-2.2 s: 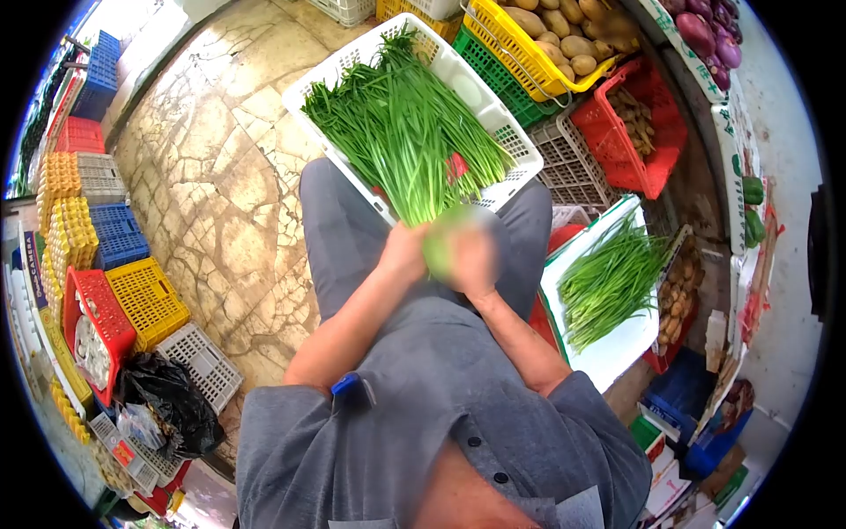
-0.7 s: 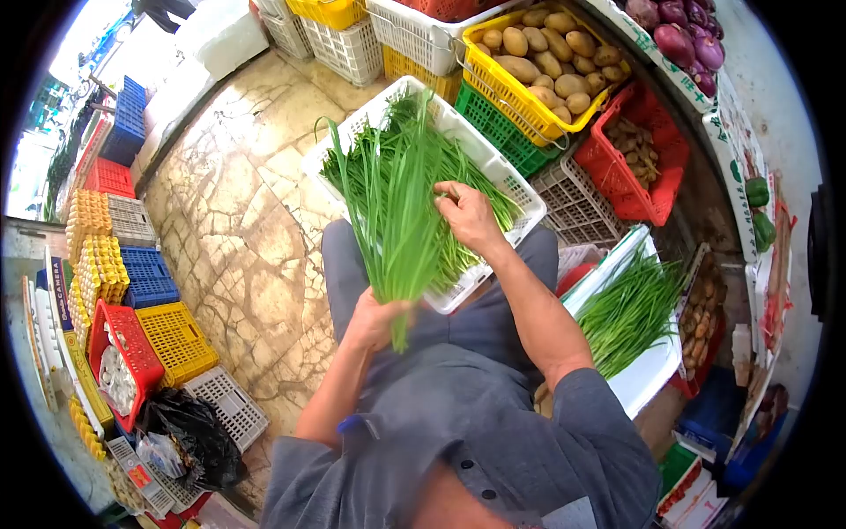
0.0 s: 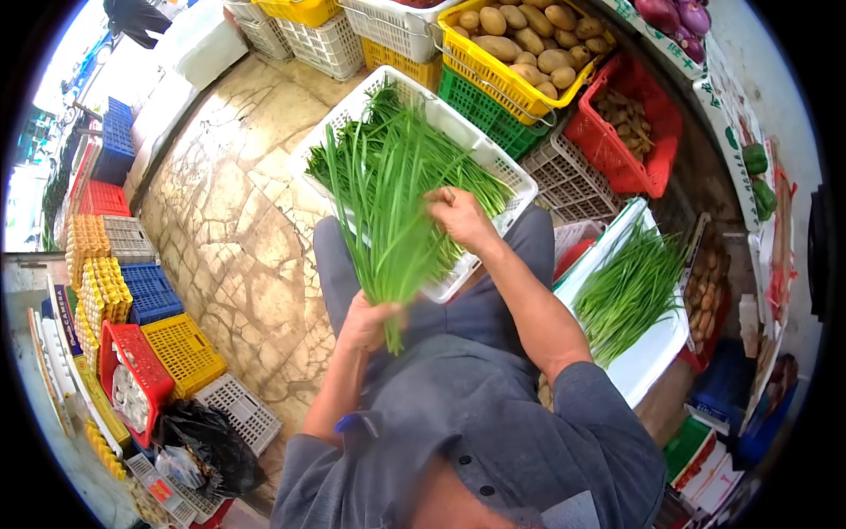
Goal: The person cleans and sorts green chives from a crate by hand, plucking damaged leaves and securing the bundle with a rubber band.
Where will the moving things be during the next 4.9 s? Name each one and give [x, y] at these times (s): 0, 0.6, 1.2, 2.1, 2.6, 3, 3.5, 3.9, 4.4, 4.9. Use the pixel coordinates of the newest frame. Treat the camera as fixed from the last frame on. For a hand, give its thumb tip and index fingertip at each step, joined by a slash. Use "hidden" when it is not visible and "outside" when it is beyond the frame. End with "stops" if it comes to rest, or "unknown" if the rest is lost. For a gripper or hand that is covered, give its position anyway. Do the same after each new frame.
bunch of green chives: [391, 225] [400, 229] [401, 229] [398, 238] [400, 234] [404, 233] [418, 243] stops
left hand: [400, 306]/[401, 286] [407, 311]/[408, 292] [405, 313]/[405, 295] [388, 318]/[391, 299] [384, 317]/[385, 300] [387, 322]/[389, 304] [387, 336]/[391, 314] [382, 334]/[386, 313] [385, 327]/[389, 306] [387, 334]/[392, 313]
right hand: [429, 205]/[426, 203] [428, 215]/[442, 226] [443, 217]/[440, 217] [447, 231]/[443, 228] [486, 208]/[482, 199] [574, 206]/[579, 197] [503, 179]/[497, 166] [540, 189]/[533, 180] [555, 182]/[556, 182] [462, 207]/[459, 195]

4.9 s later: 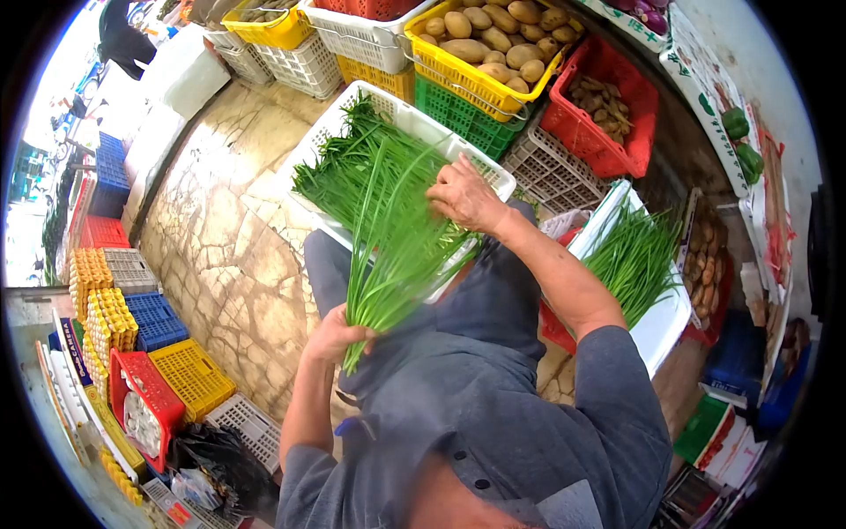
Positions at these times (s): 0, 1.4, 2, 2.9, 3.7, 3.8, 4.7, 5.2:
bunch of green chives: [394, 247] [380, 263] [346, 274] [323, 287] stops
left hand: [375, 334]/[378, 313] [356, 344]/[360, 325] [325, 347]/[330, 332] [310, 356]/[314, 337] stops
right hand: [437, 206]/[433, 195] [473, 198]/[471, 195] [535, 193]/[538, 189] [409, 253]/[407, 247] [397, 221]/[393, 219] [383, 238]/[378, 236] [368, 241]/[368, 241] [403, 192]/[401, 198]

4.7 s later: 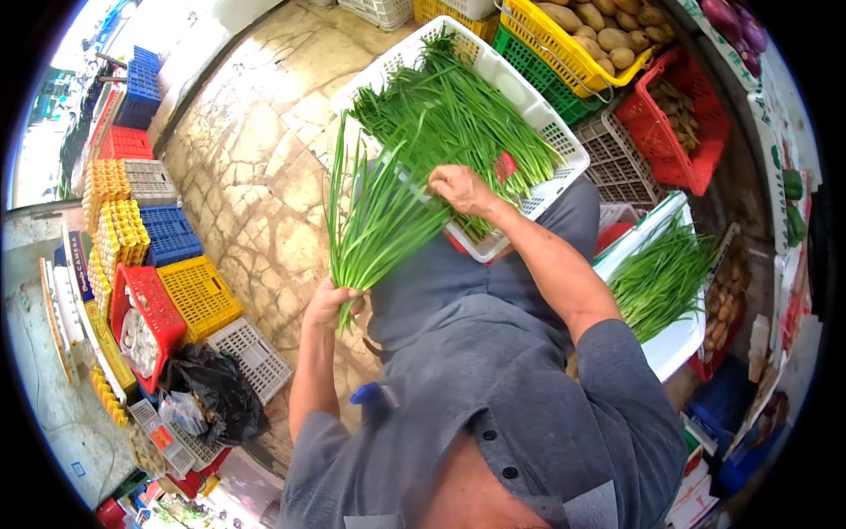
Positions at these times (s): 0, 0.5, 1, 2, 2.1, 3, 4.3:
left hand: [355, 293]/[359, 276] [351, 295]/[356, 276] [343, 301]/[348, 280] [345, 298]/[351, 277] [344, 299]/[350, 278] [341, 299]/[343, 282] [354, 309]/[359, 290]
right hand: [435, 184]/[433, 183] [479, 141]/[476, 147] [507, 125]/[504, 132] [467, 185]/[472, 188] [479, 173]/[479, 178] [494, 178]/[494, 175] [567, 140]/[565, 132]

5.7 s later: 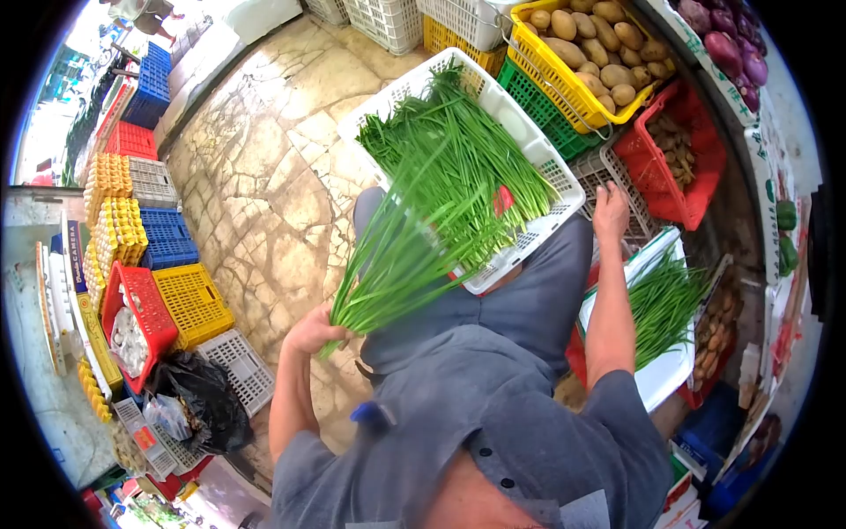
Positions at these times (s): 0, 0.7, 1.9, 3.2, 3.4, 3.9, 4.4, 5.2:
bunch of green chives: [399, 258] [407, 264] [531, 196] [593, 234] [592, 243] [538, 227] [515, 213] [707, 354]
left hand: [350, 336]/[361, 318] [356, 339]/[366, 320] [471, 253]/[472, 238] [559, 310]/[556, 266] [556, 288]/[537, 253] [530, 204]/[546, 199] [491, 149]/[495, 137] [451, 137]/[461, 135]
right hand: [603, 185]/[609, 186] [461, 194]/[455, 188] [587, 260]/[584, 253] [560, 274]/[554, 264] [558, 285]/[553, 277] [536, 312]/[532, 295] [547, 306]/[543, 290] [683, 372]/[687, 359]

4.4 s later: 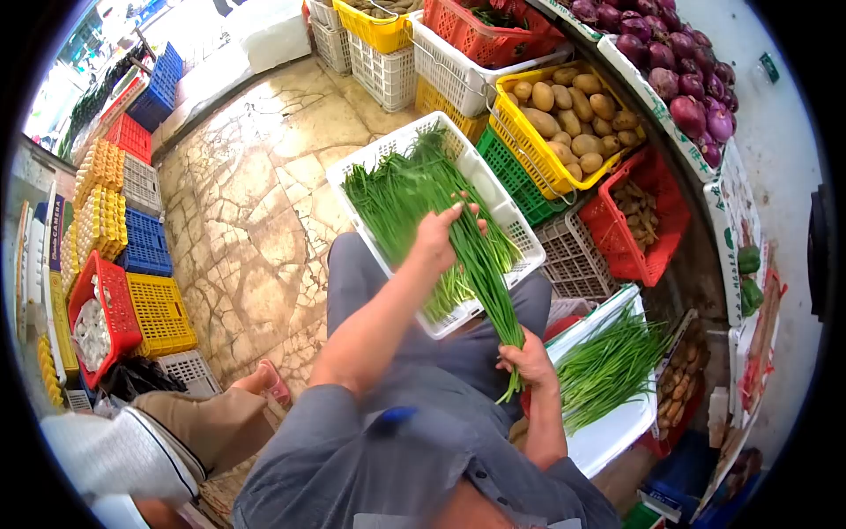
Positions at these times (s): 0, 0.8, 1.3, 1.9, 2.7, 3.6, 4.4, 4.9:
bunch of green chives: [473, 258] [662, 390] [633, 378] [623, 357] hidden hidden hidden hidden
bunch of green chives: hidden hidden hidden [484, 219] [462, 213] [450, 234] [471, 235] [476, 234]
left hand: [459, 205]/[464, 195] [427, 193]/[436, 192] [409, 228]/[416, 230] [430, 248]/[433, 248] [426, 274]/[430, 273] [419, 273]/[422, 271] [455, 270]/[453, 260] [468, 269]/[469, 269]
right hand: [501, 349]/[499, 335] [640, 411]/[643, 398] [596, 390]/[602, 397] [548, 298]/[553, 288] [485, 260]/[493, 252] [474, 271]/[483, 269] [496, 274]/[492, 269] [491, 287]/[488, 279]

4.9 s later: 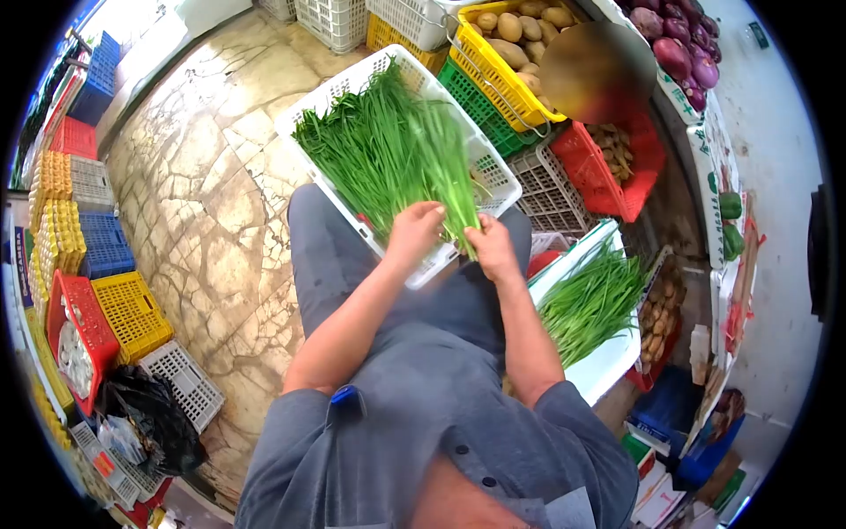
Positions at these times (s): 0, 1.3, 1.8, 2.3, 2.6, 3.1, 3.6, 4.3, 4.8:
bunch of green chives: [447, 172] [421, 194] [421, 196] [418, 193] [415, 193] stops
single chive leaf: hidden hidden hidden hidden hidden [494, 257] [561, 218] hidden hidden
left hand: [442, 211]/[443, 211] [415, 225]/[430, 224] [417, 221]/[430, 221] [435, 236]/[435, 224] [428, 235]/[426, 222] [422, 227]/[422, 228] stops
right hand: [468, 228]/[463, 219] [447, 241]/[446, 236] [452, 232]/[456, 234] [444, 233]/[441, 233] [453, 238]/[449, 238] [518, 282]/[514, 272] [598, 244]/[597, 234] [430, 222]/[430, 232] [456, 229]/[453, 232]

